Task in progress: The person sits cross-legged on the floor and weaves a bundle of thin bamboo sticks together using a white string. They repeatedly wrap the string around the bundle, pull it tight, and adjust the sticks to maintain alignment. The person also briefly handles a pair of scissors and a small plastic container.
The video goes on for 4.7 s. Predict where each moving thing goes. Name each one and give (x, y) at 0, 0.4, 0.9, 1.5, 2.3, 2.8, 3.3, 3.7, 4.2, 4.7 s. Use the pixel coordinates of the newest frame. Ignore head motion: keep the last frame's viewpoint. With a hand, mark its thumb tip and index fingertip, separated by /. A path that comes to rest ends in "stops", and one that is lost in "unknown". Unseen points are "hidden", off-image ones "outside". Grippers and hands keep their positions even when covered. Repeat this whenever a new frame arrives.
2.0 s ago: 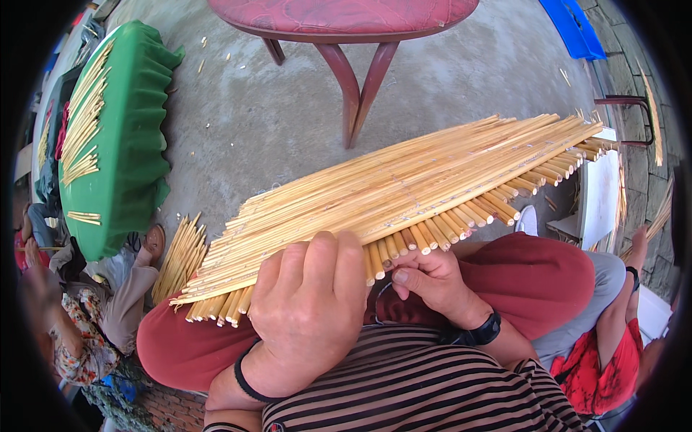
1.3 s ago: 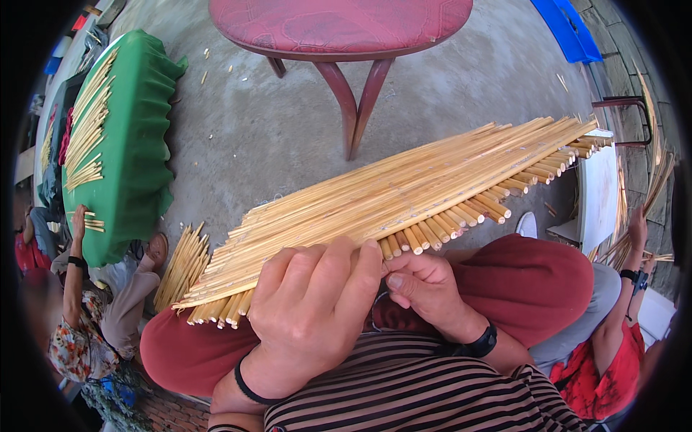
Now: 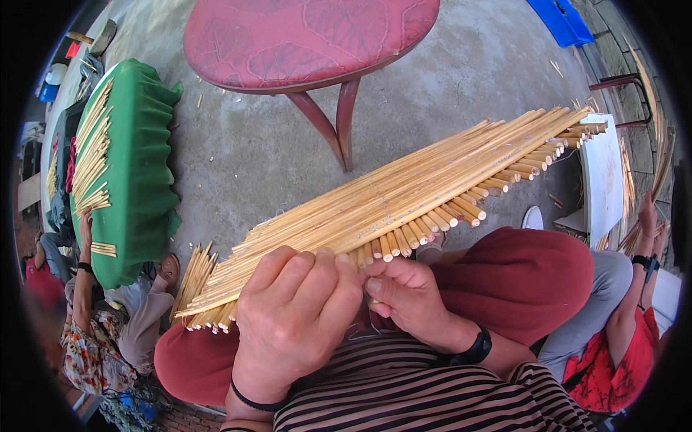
woven bamboo stick mat: (384, 205) (385, 207) (374, 212) (374, 216) (557, 399) hidden (323, 15) (342, 26) (344, 40) (344, 45)
white string: (370, 322) (357, 333) (370, 320) (364, 327) (305, 272) stops
left hand: (347, 286)/(343, 264) (341, 287)/(346, 271) (339, 288)/(330, 263) (336, 290)/(328, 287) unknown
right hand: (368, 282)/(352, 280) (369, 279)/(352, 279) (375, 283)/(357, 281) (362, 271)/(347, 273) (418, 413)/(390, 405) (443, 220)/(442, 144) (399, 285)/(388, 270) (331, 178)/(331, 143) (347, 169)/(351, 129) (344, 173)/(352, 129)

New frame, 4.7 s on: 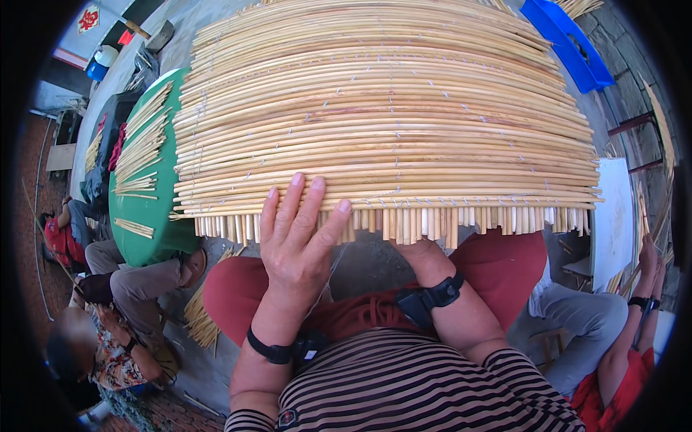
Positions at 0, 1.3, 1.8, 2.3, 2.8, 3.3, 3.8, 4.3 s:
woven bamboo stick mat: (381, 113) (329, 80) (327, 76) (378, 92) (381, 90) (373, 101) (363, 119) (372, 104)
white string: (333, 270) (333, 270) (333, 270) (333, 270) (333, 270) (333, 270) (335, 286) (333, 263)
left hand: (322, 220)/(346, 202) (329, 176)/(337, 146) (334, 176)/(346, 147) (324, 177)/(341, 150) (317, 182)/(332, 159) (318, 184)/(333, 163) (317, 186)/(337, 163) (309, 184)/(328, 163)
right hand: (372, 206)/(382, 174) (407, 190)/(410, 168) (360, 152)/(369, 149) (346, 152)/(355, 149) (353, 158)/(358, 154) (342, 165)/(355, 165) (322, 169)/(340, 166) (333, 165)/(344, 157)

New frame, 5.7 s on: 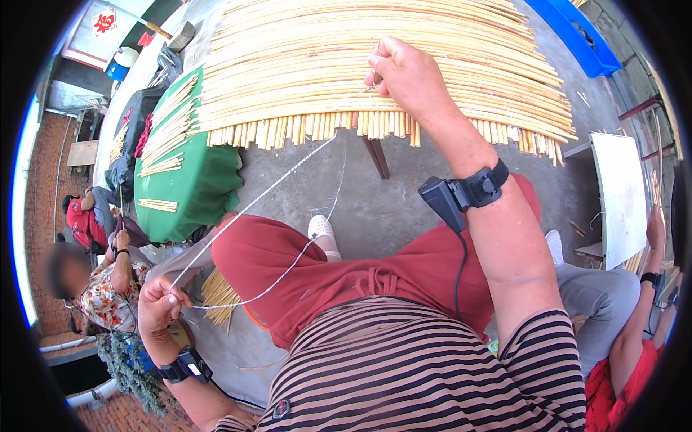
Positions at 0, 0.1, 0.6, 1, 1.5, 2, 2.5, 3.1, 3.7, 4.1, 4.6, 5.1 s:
woven bamboo stick mat: (373, 54) (373, 54) (373, 54) (373, 54) (398, 38) (382, 47) (391, 48) (401, 51) stops
white string: (249, 207) (236, 194) (351, 210) (368, 82) (351, 88) (390, 52) (429, 48) (349, 50) (377, 111) (371, 110) (357, 121) (367, 110)
long metal sewing needle: (373, 49) (365, 51) (362, 52) (377, 41) (375, 44) (426, 7) (520, 5) (383, 46) hidden hidden hidden hidden
left hand: (173, 296)/(174, 295) (147, 264)/(148, 266) (396, 264)/(398, 262) (308, 123)/(304, 112) (319, 94)/(321, 91) (350, 130)/(338, 95) (354, 111)/(353, 103) (306, 17)/outside (362, 150)/(350, 129) (359, 141)/(364, 126) (326, 229)/(333, 216) (324, 106)/(327, 95)
right hand: (373, 57)/(376, 66) (364, 60)/(369, 69) (363, 62)/(368, 71) (377, 47)/(376, 57) (371, 55)/(375, 64) (426, 9)/(420, 16) (503, 3)/(490, 7) (384, 50)/(384, 60) (401, 34)/(391, 42) (399, 31)/(389, 43) (399, 29)/(391, 42) (380, 43)/(379, 57)

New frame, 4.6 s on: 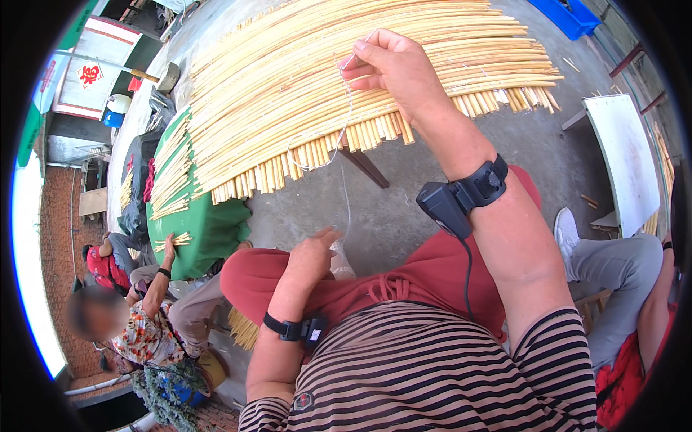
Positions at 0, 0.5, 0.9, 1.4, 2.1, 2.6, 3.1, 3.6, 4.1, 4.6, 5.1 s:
woven bamboo stick mat: (348, 76) (348, 76) (348, 76) (354, 64) (350, 66) (351, 68) (282, 103) stops
white string: (341, 140) (341, 132) (242, 143) (346, 127) (364, 219) (349, 125) (353, 182) (362, 170) (379, 227) (368, 143) (359, 175)
long metal sewing needle: hidden hidden (341, 66) (341, 65) (336, 68) (341, 65) (352, 51) hidden hidden hidden hidden
left hand: (332, 248)/(337, 234) (303, 134)/(302, 124) (129, 126)/(143, 124) (327, 129)/(310, 144) (309, 133)/(298, 147) (312, 133)/(311, 144) (324, 261)/(337, 251) (312, 160)/(301, 141) (355, 169)/(365, 168) (366, 162)/(374, 161) (352, 135)/(358, 127)
right hand: (357, 43)/(352, 57) (341, 62)/(344, 75) (342, 79)/(350, 86) (341, 79)/(349, 85) (334, 81)/(344, 86) (341, 77)/(348, 84) (343, 54)/(346, 66) (441, 33)/(425, 63) (385, 166)/(403, 169) (387, 122)/(386, 132) (410, 86)/(403, 95)

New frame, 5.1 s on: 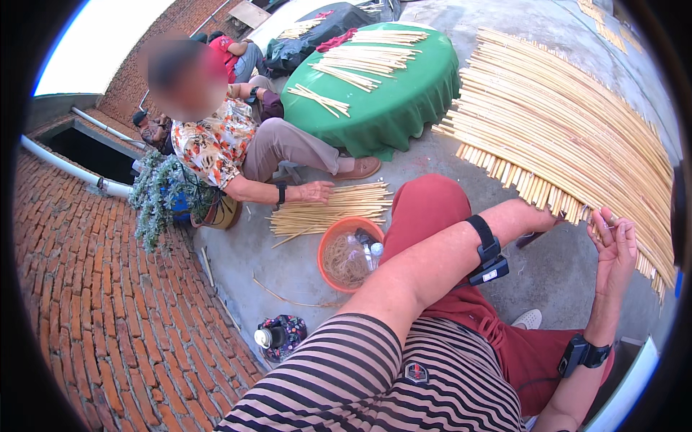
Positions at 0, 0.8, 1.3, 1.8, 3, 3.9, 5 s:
woven bamboo stick mat: (568, 130) (568, 130) (568, 130) (568, 130) (604, 153) (614, 170) (601, 161)
white string: (560, 233) (527, 250) (585, 308) (588, 309) (582, 173) (584, 184) hidden
left hand: (566, 202)/(570, 201) (489, 261)/(491, 266) (482, 238)/(485, 230) (567, 227)/(569, 223) (564, 180)/(573, 172) (580, 193)/(585, 186) (572, 184)/(573, 172)
right hand: (623, 223)/(617, 222) (577, 275)/(576, 284) (639, 357)/(633, 352) unknown

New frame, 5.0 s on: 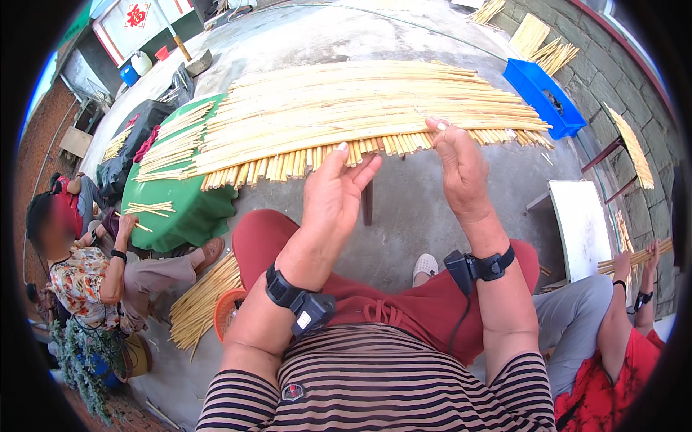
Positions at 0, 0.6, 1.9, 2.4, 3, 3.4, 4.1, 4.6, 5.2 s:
woven bamboo stick mat: (368, 108) (272, 238) (340, 209) (328, 220) (304, 217) (308, 216) (310, 225) (315, 222) (327, 225)
white string: hidden (254, 270) (319, 234) (338, 172) (317, 225) (314, 211) (315, 228) (321, 212) (331, 200)
long metal sewing needle: hidden hidden (354, 200) (343, 141) hidden hidden (311, 227) (315, 193) (312, 157)
left hand: (341, 144)/(345, 134) (239, 379)/(270, 285) (290, 258)/(293, 225) (316, 247)/(310, 223) (309, 248)/(301, 232) (308, 246)/(299, 235) (306, 250)/(307, 229) (308, 243)/(307, 226) (320, 231)/(316, 223)

